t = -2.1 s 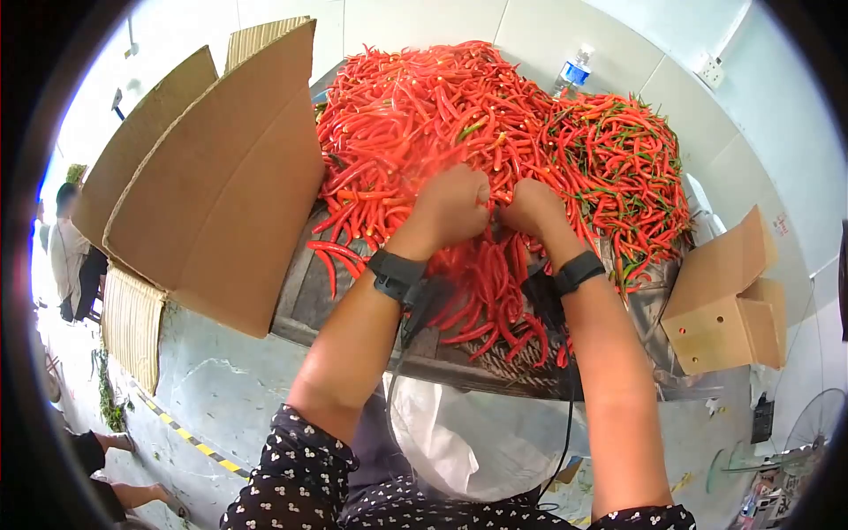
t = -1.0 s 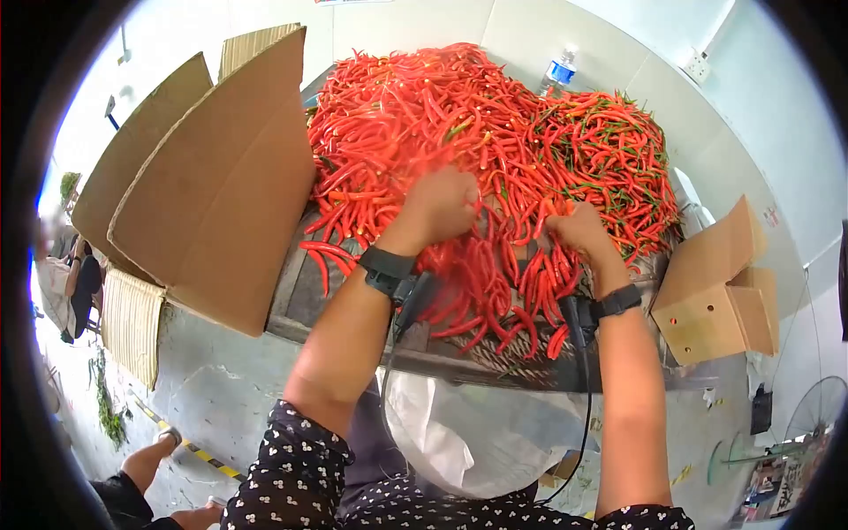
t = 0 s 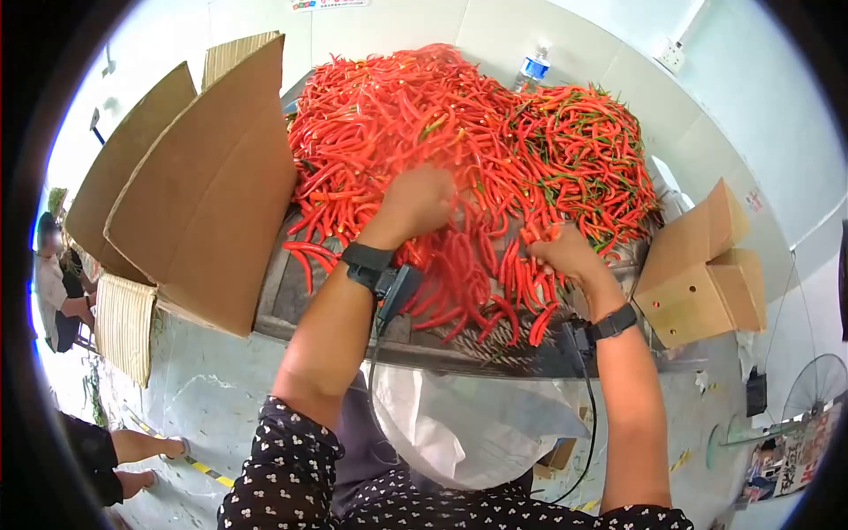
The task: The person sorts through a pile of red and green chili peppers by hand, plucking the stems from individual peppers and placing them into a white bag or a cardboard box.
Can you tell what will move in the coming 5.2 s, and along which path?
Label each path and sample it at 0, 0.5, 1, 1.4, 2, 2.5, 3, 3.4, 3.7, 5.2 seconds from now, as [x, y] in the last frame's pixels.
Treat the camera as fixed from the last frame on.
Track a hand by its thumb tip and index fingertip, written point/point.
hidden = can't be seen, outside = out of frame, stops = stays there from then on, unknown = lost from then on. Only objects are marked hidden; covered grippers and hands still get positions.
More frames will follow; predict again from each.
handful of red chili peppers: [541, 236] [561, 288] [465, 413] hidden hidden hidden [436, 369] stops
handful of red chili peppers: hidden hidden hidden hidden hidden hidden hidden [548, 274] [538, 268] [527, 240]
left hand: [442, 198]/[439, 197] [442, 201]/[439, 199] [442, 201]/[439, 199] [442, 201]/[439, 199] [443, 202]/[439, 200] [445, 201]/[442, 201] [455, 206]/[456, 201] [430, 220]/[427, 213] [416, 253]/[414, 243] [427, 202]/[431, 190]
right hand: [530, 253]/[531, 248] [561, 279]/[546, 273] [476, 425]/[467, 410] [530, 256]/[522, 247] [524, 268]/[523, 257] [578, 314]/[573, 299] [543, 298]/[545, 289] [549, 287]/[551, 279] [540, 284]/[542, 280] [529, 222]/[520, 223]

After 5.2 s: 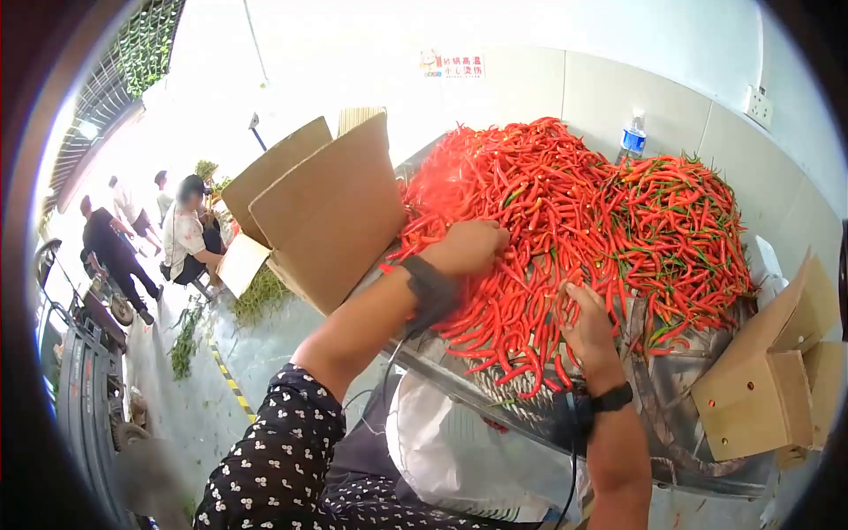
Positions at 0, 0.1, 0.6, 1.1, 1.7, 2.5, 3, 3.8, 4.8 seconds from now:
green-orange chili pepper: [514, 195] [514, 195] hidden hidden [538, 261] [478, 193] hidden hidden hidden
left hand: [491, 255]/[497, 246] [496, 245]/[499, 237] [509, 206]/[505, 202] [530, 236]/[528, 224] [548, 253]/[542, 268] [488, 197]/[486, 203] [367, 171]/[365, 145] [431, 297]/[432, 279] [460, 313]/[447, 305]

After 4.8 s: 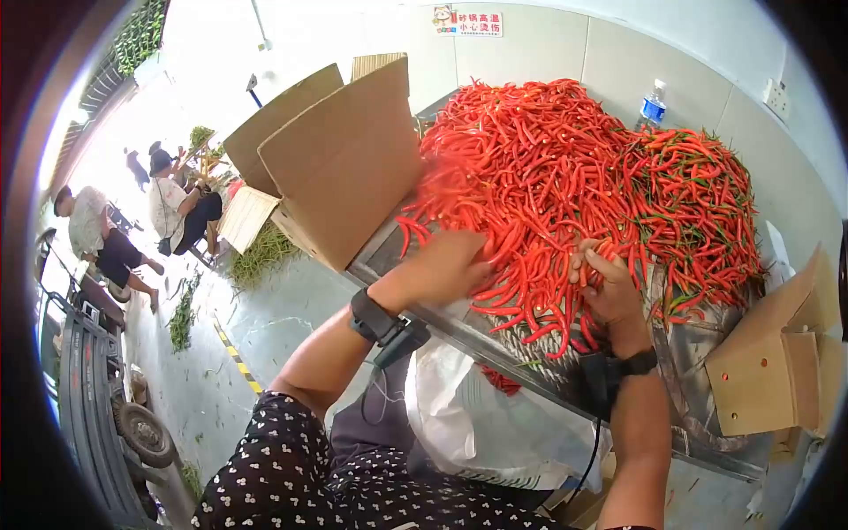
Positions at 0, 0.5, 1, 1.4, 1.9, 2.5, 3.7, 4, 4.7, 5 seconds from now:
handful of red chili peppers: [596, 261] [597, 263] [599, 263] [595, 267] [611, 262] [606, 265] [612, 256] [615, 255] [620, 253] [622, 253]
left hand: [487, 266]/[472, 259] [566, 243]/[563, 236] [541, 265]/[541, 258] [573, 224]/[571, 218] [565, 274]/[553, 266] [563, 251]/[555, 258] [556, 310]/[571, 281] [494, 263]/[500, 237] [575, 306]/[577, 268] [515, 232]/[522, 217]
right hand: [593, 249]/[582, 246] [589, 250]/[585, 244] [596, 246]/[588, 245] [590, 247]/[583, 245] [616, 238]/[609, 243] [614, 237]/[603, 240] [618, 241]/[608, 237] [619, 241]/[608, 234] [629, 240]/[618, 230] [627, 242]/[617, 231]

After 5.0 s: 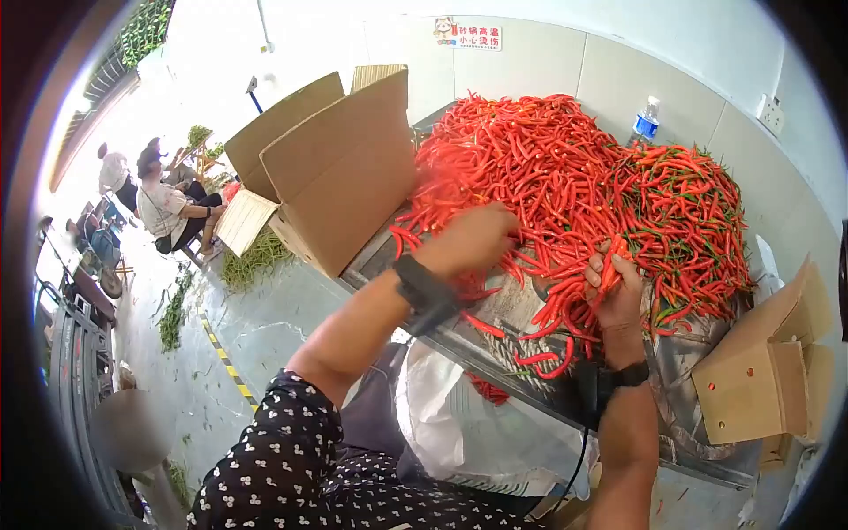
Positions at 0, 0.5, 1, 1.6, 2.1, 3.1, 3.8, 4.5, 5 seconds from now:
handful of red chili peppers: [611, 268] [602, 267] [597, 269] [589, 269] [593, 279] [551, 323] hidden hidden hidden
red chili pepper: hidden hidden hidden hidden hidden hidden [438, 250] [422, 247] [422, 244]
left hand: [507, 246]/[514, 230] [522, 313]/[543, 298] [475, 234]/[478, 222] [552, 259]/[552, 257] [523, 268]/[526, 261] [510, 307]/[505, 318] [445, 257]/[456, 255] [429, 252]/[443, 250] [429, 251]/[444, 249]
right hand: [616, 257]/[607, 246] [606, 259]/[594, 246] [597, 264]/[584, 253] [583, 261]/[572, 253] [592, 257]/[583, 266] [537, 323]/[535, 317] [487, 339]/[487, 333] [487, 243]/[498, 241] [550, 221]/[534, 216]

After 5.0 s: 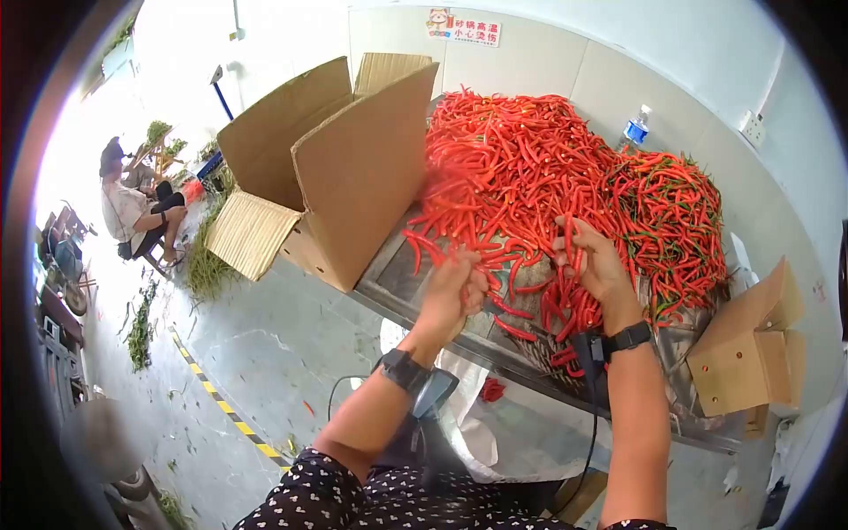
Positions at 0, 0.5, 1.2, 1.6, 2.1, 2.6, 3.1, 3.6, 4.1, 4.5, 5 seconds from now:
handful of red chili peppers: [570, 246] [510, 240] [532, 236] [546, 233] [533, 218] [540, 238] [514, 226] [502, 220] [501, 241] [575, 224] [509, 425]
left hand: [463, 260]/[477, 258] [464, 262]/[476, 258] [468, 262]/[479, 260] [470, 264]/[479, 261] [471, 265]/[479, 261] stops
right hand: [579, 231]/[563, 226] [517, 250]/[520, 243] [520, 240]/[521, 232] [538, 242]/[541, 242] [528, 226]/[538, 222] [544, 243]/[541, 248] [514, 238]/[516, 229] [508, 229]/[509, 223] [515, 245]/[508, 235] [559, 227]/[555, 226] [520, 424]/[516, 404]

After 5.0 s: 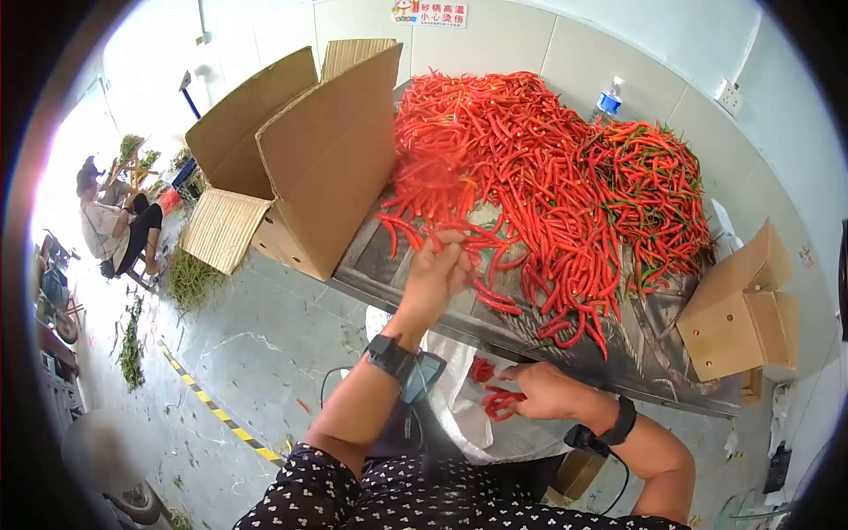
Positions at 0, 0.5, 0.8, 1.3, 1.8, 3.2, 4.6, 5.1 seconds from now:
yellow-orange chili pepper: [485, 200] [485, 200] [485, 200] [485, 200] [471, 193] [437, 235] [556, 240] hidden
left hand: [453, 244]/[461, 238] [454, 244]/[459, 240] [455, 245]/[461, 238] [457, 245]/[462, 238] [459, 246]/[464, 239] [444, 242]/[452, 235] [501, 217]/[496, 218] [483, 222]/[475, 217]
right hand: [512, 400]/[506, 381] [485, 208]/[488, 212] [474, 201]/[481, 204] [470, 205]/[479, 208] [478, 186]/[480, 187] [434, 190]/[435, 186] [559, 248]/[551, 248] [562, 249]/[554, 247]

